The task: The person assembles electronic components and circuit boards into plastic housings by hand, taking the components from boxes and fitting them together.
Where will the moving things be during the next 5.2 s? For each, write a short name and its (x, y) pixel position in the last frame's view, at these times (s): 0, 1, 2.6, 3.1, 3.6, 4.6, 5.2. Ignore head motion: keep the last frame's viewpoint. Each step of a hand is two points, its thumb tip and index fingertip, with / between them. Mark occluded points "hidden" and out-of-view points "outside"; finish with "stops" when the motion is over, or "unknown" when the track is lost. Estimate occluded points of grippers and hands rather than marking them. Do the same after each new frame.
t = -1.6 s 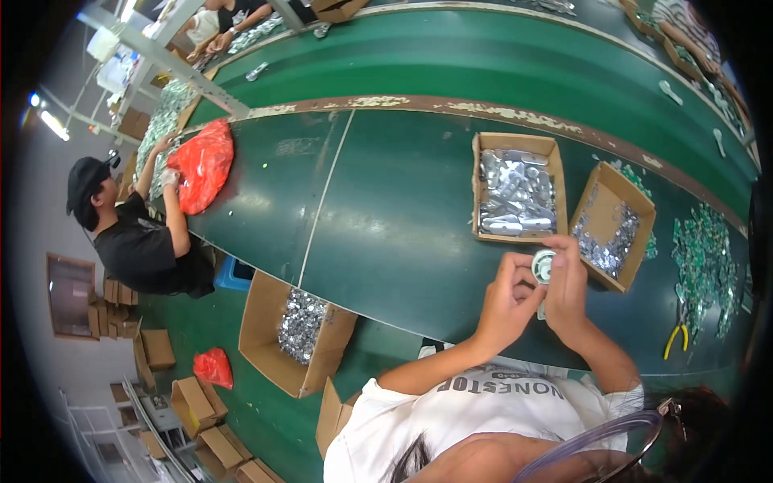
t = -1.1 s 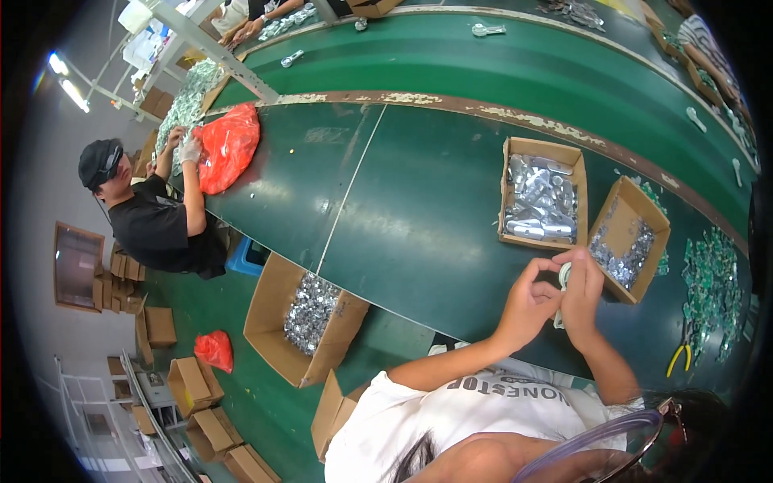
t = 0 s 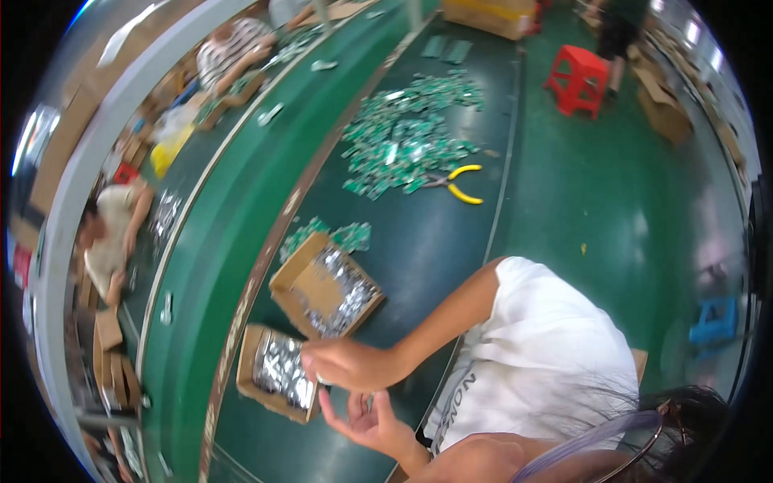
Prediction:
mint plastic fan housing: (326, 379) (334, 377) (192, 222) stops
mint plastic fan housing: (165, 465) (165, 465) (165, 465) (165, 465) (165, 465) (165, 431) (310, 444)
left hand: (380, 394)/(319, 394) (373, 393)/(373, 391) (353, 418)/(347, 411) (242, 469)/(242, 470) (179, 439)/(172, 449) (178, 437)/(165, 441) (307, 452)/(313, 451)
right hand: (310, 366)/(316, 373) (329, 382)/(320, 368) (350, 189)/(343, 182) (364, 203)/(356, 200) (362, 186)/(356, 184) (327, 403)/(318, 409) (314, 292)/(304, 283)

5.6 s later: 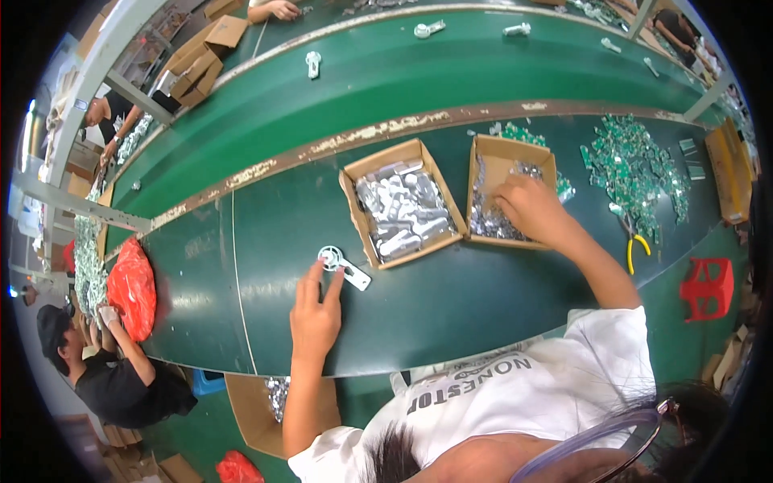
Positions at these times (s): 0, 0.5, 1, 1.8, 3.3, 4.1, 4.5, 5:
mint plastic fan housing: (342, 267) (343, 265) (343, 265) (343, 265) (343, 265) (343, 265) (343, 265) (344, 290)
oblong silver cover plate: hidden hidden (440, 249) (465, 276) hidden (452, 290) (461, 292) (455, 302)
small silver button: hidden hidden (476, 257) (472, 259) hidden (449, 279) hidden hidden
left hand: (329, 292)/(338, 270) (397, 210)/(390, 202) (432, 255)/(429, 249) (465, 277)/(461, 256) (465, 261)/(465, 248) (442, 292)/(441, 280) (387, 291)/(387, 299) (352, 296)/(347, 298)
right hand: (503, 205)/(502, 197) (500, 202)/(499, 199) (486, 261)/(479, 247) (478, 268)/(473, 255) (484, 258)/(476, 254) (461, 289)/(454, 271) (464, 288)/(456, 278) (457, 295)/(451, 286)

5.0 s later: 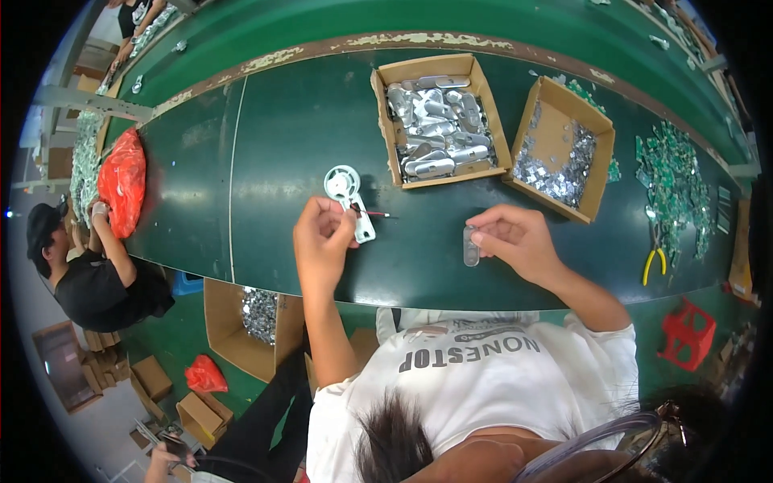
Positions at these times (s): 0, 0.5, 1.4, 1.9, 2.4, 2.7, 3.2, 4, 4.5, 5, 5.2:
mint plastic fan housing: (349, 202) (458, 238) (463, 229) (467, 229) (468, 226) (475, 220) (504, 195) (473, 222) (483, 211) (485, 210) (497, 196)
oblong silver cover plate: (471, 246) hidden hidden hidden hidden hidden (456, 243) (458, 255) (460, 234) (460, 234) (460, 241)
left hand: (355, 211)/(349, 212) (455, 255)/(442, 253) (459, 246)/(445, 225) (464, 250)/(457, 230) (451, 237)/(454, 220) (451, 237)/(459, 221) (444, 233)/(449, 219) (447, 240)/(448, 219) stops
right hand: (476, 239)/(471, 227) (469, 245)/(469, 240) (473, 243)/(467, 231) (473, 240)/(469, 233) (475, 234)/(468, 225) (486, 221)/(477, 215) (510, 217)/(495, 191) (474, 252)/(470, 241) (471, 248)/(477, 238) (475, 247)/(478, 237) (496, 231)/(481, 218)

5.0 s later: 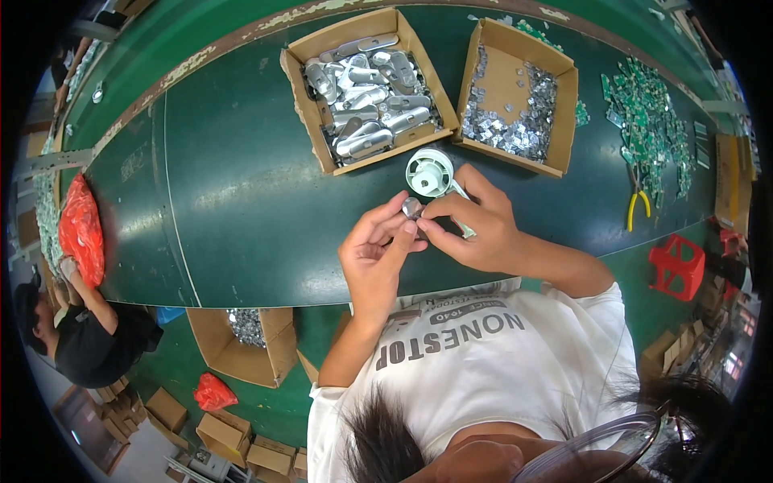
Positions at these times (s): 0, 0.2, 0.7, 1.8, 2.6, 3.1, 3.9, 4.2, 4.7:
mint plastic fan housing: (436, 182) (446, 166) (446, 197) (427, 209) (454, 220) (451, 227) (462, 218) (462, 217) outside
left hand: (409, 225)/(401, 195) (406, 223)/(400, 194) (405, 225)/(401, 198) (424, 237)/(389, 184) (453, 246)/(451, 222) (450, 246)/(413, 200) (447, 252)/(451, 224) (456, 273)/(447, 214) (318, 235)/(316, 208)
right hand: (434, 223)/(433, 213) (452, 205)/(432, 193) (450, 203)/(444, 139) (427, 224)/(424, 168) (451, 189)/(441, 180) (440, 196)/(443, 190) (453, 194)/(458, 177) (446, 186)/(450, 170) outside

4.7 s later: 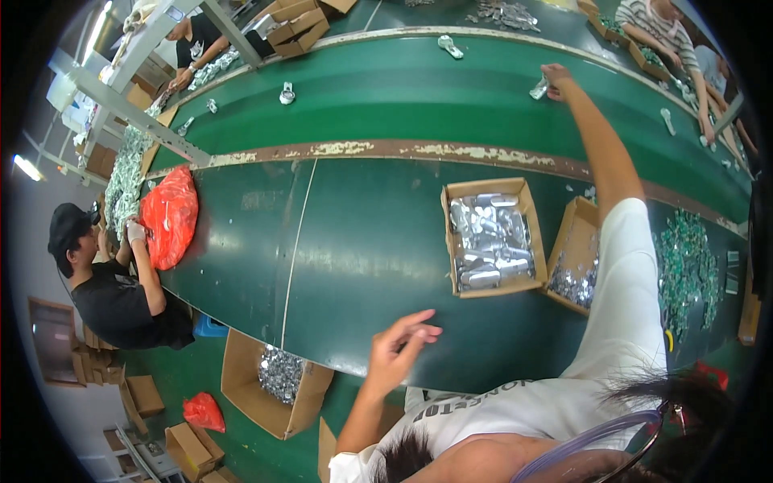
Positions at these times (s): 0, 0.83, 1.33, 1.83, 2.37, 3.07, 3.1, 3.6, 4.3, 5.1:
mint plastic fan housing: (540, 87) (595, 112) stops
mint plastic fan housing: (286, 93) (286, 93) (325, 130) (415, 219) (526, 325) (518, 318) (518, 317) (517, 329) stops
left hand: (424, 330)/(429, 310) (313, 96)/(307, 90) (305, 98)/(302, 91) (443, 214)/(424, 189) (519, 339)/(513, 301) (529, 240)/(526, 224) (526, 237)/(523, 223) (508, 239)/(507, 229) (472, 246)/(473, 242) (484, 234)/(488, 224)
right hand: (541, 69)/(544, 68) (615, 226)/(621, 211) (527, 224)/(535, 200) (561, 297)/(572, 257) (533, 309)/(536, 274) (532, 305)/(528, 275) (531, 305)/(527, 277) (604, 237)/(604, 221) (580, 241)/(578, 235) (576, 260)/(570, 253)

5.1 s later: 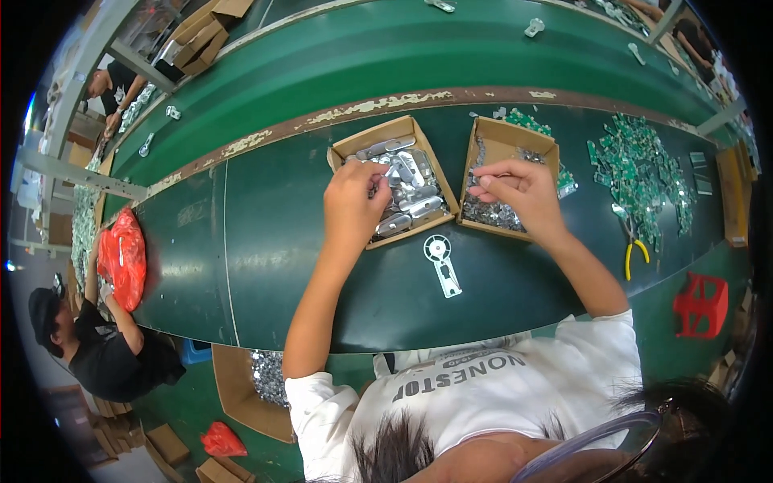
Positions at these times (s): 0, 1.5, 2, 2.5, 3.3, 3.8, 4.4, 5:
mint plastic fan housing: (442, 264) (442, 264) (442, 264) (442, 264) (442, 264) (442, 264) (441, 263) (428, 286)
oblong silver cover plate: (383, 180) (427, 233) (417, 236) (432, 238) (430, 238) (430, 236) (405, 298) hidden
small silver button: (473, 179) (425, 218) hidden hidden (427, 225) (428, 223) hidden hidden
left hand: (382, 184)/(383, 173) (423, 231)/(425, 229) (409, 232)/(411, 230) (422, 234)/(424, 233) (423, 235)/(425, 233) (425, 233)/(428, 229) (397, 296)/(403, 295) (413, 296)/(422, 291)
right hand: (485, 182)/(477, 176) (443, 232)/(435, 221) (431, 235)/(435, 224) (435, 232)/(437, 225) (440, 237)/(440, 229) (443, 236)/(446, 231) (450, 265)/(450, 244) (431, 285)/(421, 257)

